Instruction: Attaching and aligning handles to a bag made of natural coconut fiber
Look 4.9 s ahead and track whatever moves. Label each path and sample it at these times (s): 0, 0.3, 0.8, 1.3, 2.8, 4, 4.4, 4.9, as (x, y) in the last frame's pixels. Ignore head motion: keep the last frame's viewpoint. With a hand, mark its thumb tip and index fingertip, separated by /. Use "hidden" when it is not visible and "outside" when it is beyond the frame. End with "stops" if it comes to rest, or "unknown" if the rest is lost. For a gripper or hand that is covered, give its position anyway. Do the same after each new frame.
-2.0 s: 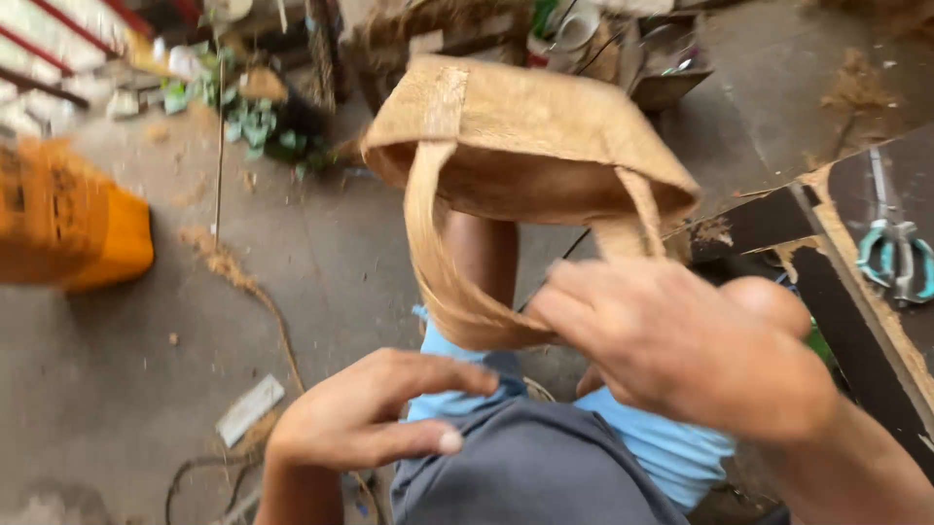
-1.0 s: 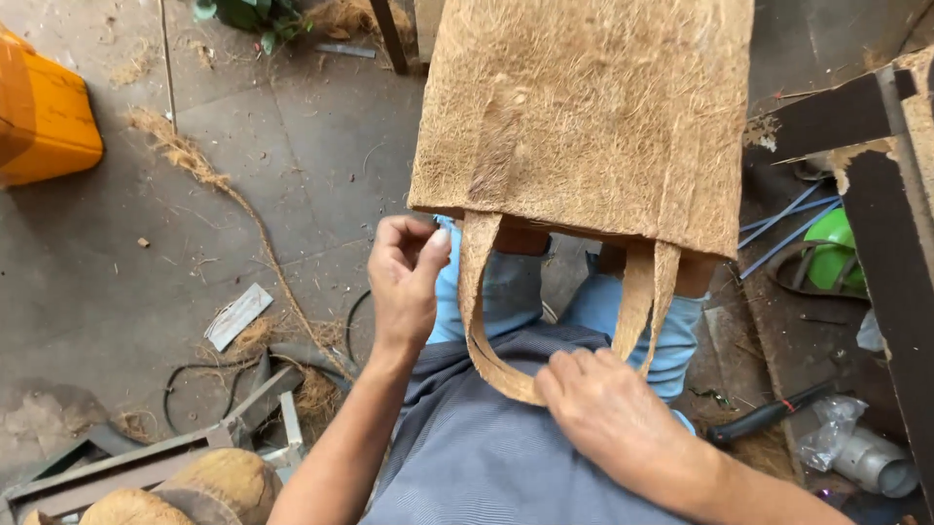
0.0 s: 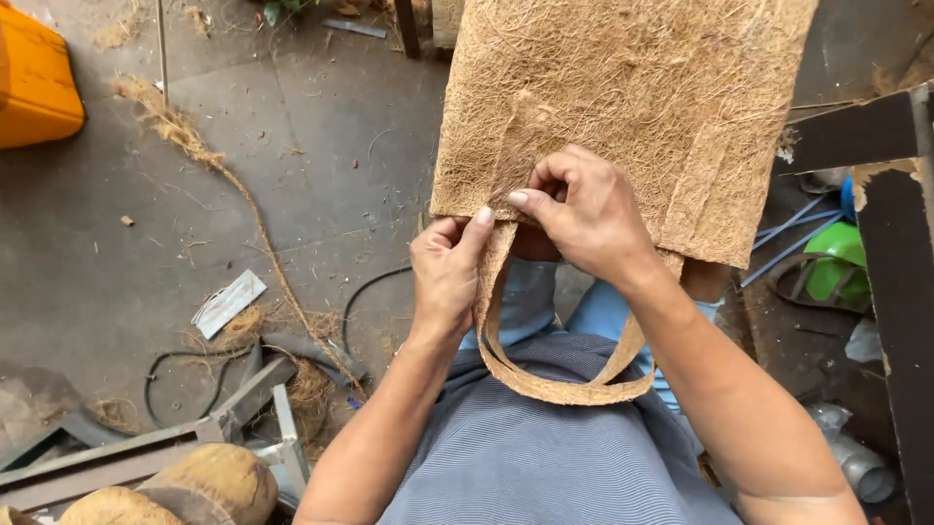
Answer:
coconut fiber tote bag with handles: (620, 109) (621, 108) (618, 127) (622, 130) (603, 127) (588, 136) (618, 118) (620, 130)
left hand: (496, 204)/(499, 220) (496, 206)/(498, 232) (476, 232)/(468, 237) (516, 224)/(520, 218) (649, 252)/(652, 235) (588, 223)/(600, 211) (519, 157)/(493, 160) (496, 190)/(482, 186)
right hand: (515, 202)/(533, 198) (515, 194)/(531, 197) (514, 201)/(530, 204) (512, 194)/(516, 205) (682, 213)/(696, 193) (681, 204)/(700, 192) (678, 203)/(693, 205) (528, 206)/(529, 203)

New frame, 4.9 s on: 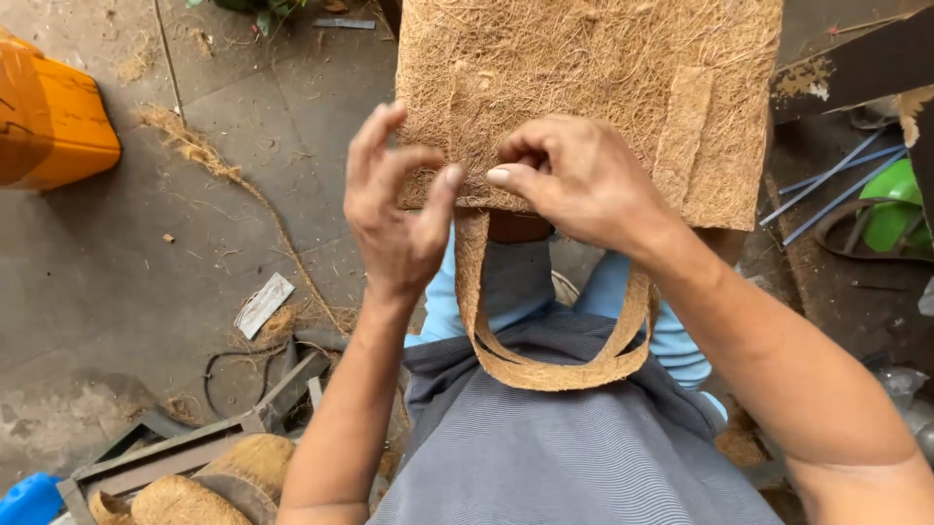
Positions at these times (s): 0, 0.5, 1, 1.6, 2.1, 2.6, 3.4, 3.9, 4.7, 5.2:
coconut fiber tote bag with handles: (587, 95) (587, 101) (589, 112) (573, 128) (579, 108) (653, 129) (917, 33) outside outside outside
left hand: (463, 174)/(450, 171) (479, 218)/(479, 207) (476, 214)/(481, 211) (432, 229)/(468, 215) (440, 211)/(456, 175) (591, 166)/(597, 64) outside outside outside outside
right hand: (501, 186)/(504, 183) (479, 180)/(489, 190) (482, 172)/(490, 179) (585, 341)/(585, 298) (570, 397)/(564, 383) (784, 140)/(736, 88) outside outside outside outside

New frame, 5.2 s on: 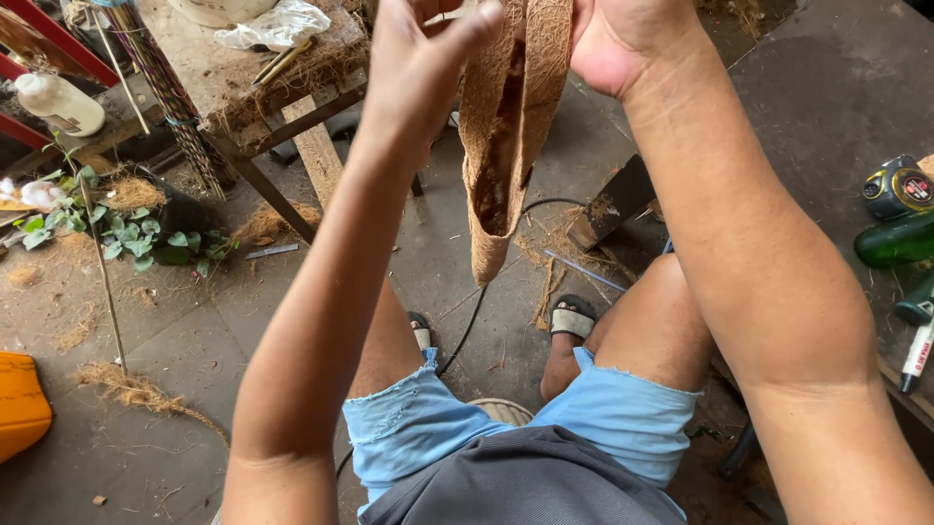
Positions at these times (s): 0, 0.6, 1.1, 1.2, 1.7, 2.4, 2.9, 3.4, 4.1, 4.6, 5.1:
coconut fiber tote bag with handles: (504, 146) (504, 124) (517, 283) (514, 325) (495, 331) (490, 322) stops
left hand: (486, 19)/outside (453, 153)/(397, 111) (364, 215)/(368, 211) (383, 252)/(385, 249) (394, 267)/(391, 265) (413, 277)/(394, 262) (412, 279)/(392, 263) (405, 287)/(389, 263) (414, 282)/(392, 264) (413, 276)/(378, 248) (412, 279)/(374, 246)
right hand: (621, 58)/(591, 61) (740, 19)/(662, 28) (698, 182)/(693, 165) (696, 227)/(694, 218) (582, 284)/(586, 274) (573, 283)/(576, 276) (570, 283)/(576, 275) (574, 289)/(578, 274) (572, 281)/(576, 274) (571, 283)/(577, 274) (512, 240)/(508, 231)

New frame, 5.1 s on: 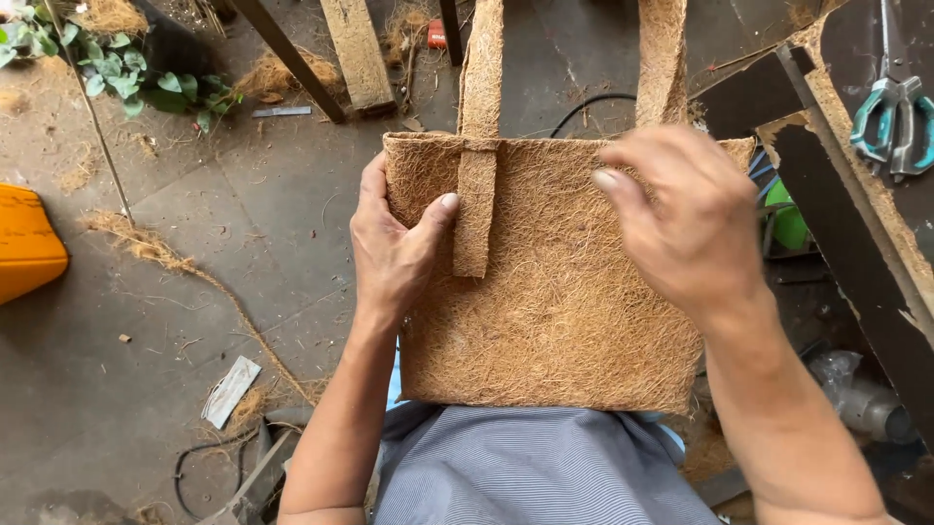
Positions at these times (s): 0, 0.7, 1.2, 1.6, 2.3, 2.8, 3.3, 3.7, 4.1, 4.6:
coconut fiber tote bag with handles: (552, 271) (540, 272) (544, 274) (564, 283) (569, 277) (564, 276) (566, 276) (574, 272) (563, 264) (582, 290)
left hand: (456, 203)/(405, 147) (451, 205)/(401, 148) (444, 209)/(400, 150) (475, 158)/(450, 109) (695, 149)/(682, 150) (699, 147)/(683, 147) (695, 154)/(682, 148) (518, 156)/(522, 106) (498, 183)/(456, 137) (439, 217)/(405, 137)
right hand: (608, 170)/(606, 157) (494, 124)/(510, 137) (583, 99)/(573, 101) (684, 218)/(707, 185) (686, 215)/(702, 197) (678, 214)/(697, 207) (676, 221)/(695, 208) (677, 224)/(702, 194) (665, 231)/(695, 208) (718, 263)/(835, 161)

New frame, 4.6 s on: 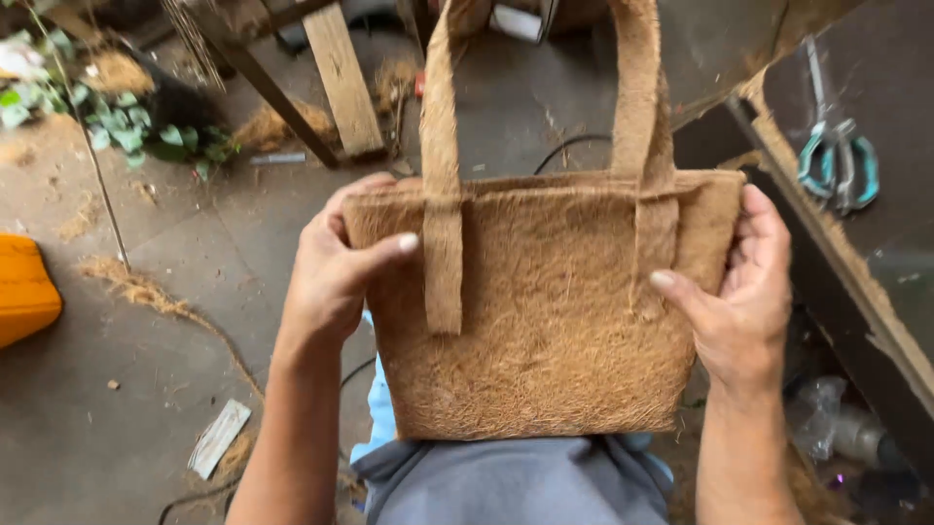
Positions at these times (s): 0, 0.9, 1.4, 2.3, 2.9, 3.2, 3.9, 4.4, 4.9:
coconut fiber tote bag with handles: (540, 306) (556, 198) (503, 254) (525, 181) (513, 138) (515, 126) (512, 124) (565, 188) (314, 387)
left hand: (407, 242)/(379, 177) (503, 252)/(467, 176) (506, 169)/(508, 148) (439, 134)/(411, 101) (415, 173)/(449, 154) (408, 176)/(443, 158) (404, 182)/(438, 163) (407, 149)/(405, 130) (356, 355)/(250, 303)
right hand: (661, 279)/(744, 186) (616, 90)/(551, 31) (578, 95)/(550, 142) (596, 12)/outside outside outside/(792, 7) outside outside (278, 444)/(193, 362)

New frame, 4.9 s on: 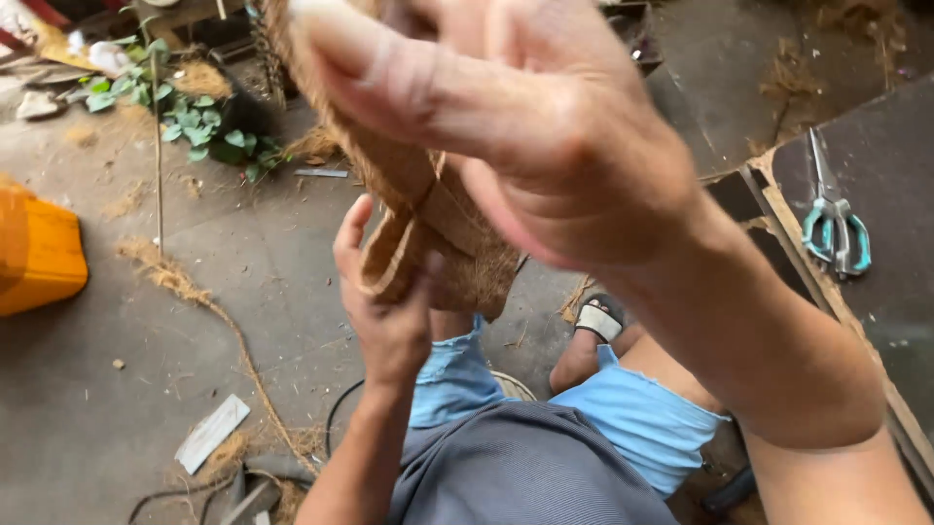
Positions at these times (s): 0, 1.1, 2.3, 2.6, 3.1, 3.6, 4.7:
coconut fiber tote bag with handles: (438, 233) (475, 258) (468, 270) (476, 276) (491, 273) (490, 277) (576, 270)
left hand: (439, 262)/(366, 204) (349, 263)/(351, 265) (345, 252)/(332, 241) (431, 163)/(417, 158) (444, 146)/(443, 157) (440, 147)/(440, 156) (630, 151)/(615, 136)
right hand: (497, 154)/(481, 82) (418, 289)/(408, 266) (472, 188)/(485, 159) (488, 165)/(490, 160) (498, 178)/(501, 177) (503, 177)/(506, 176) (677, 246)/(736, 190)

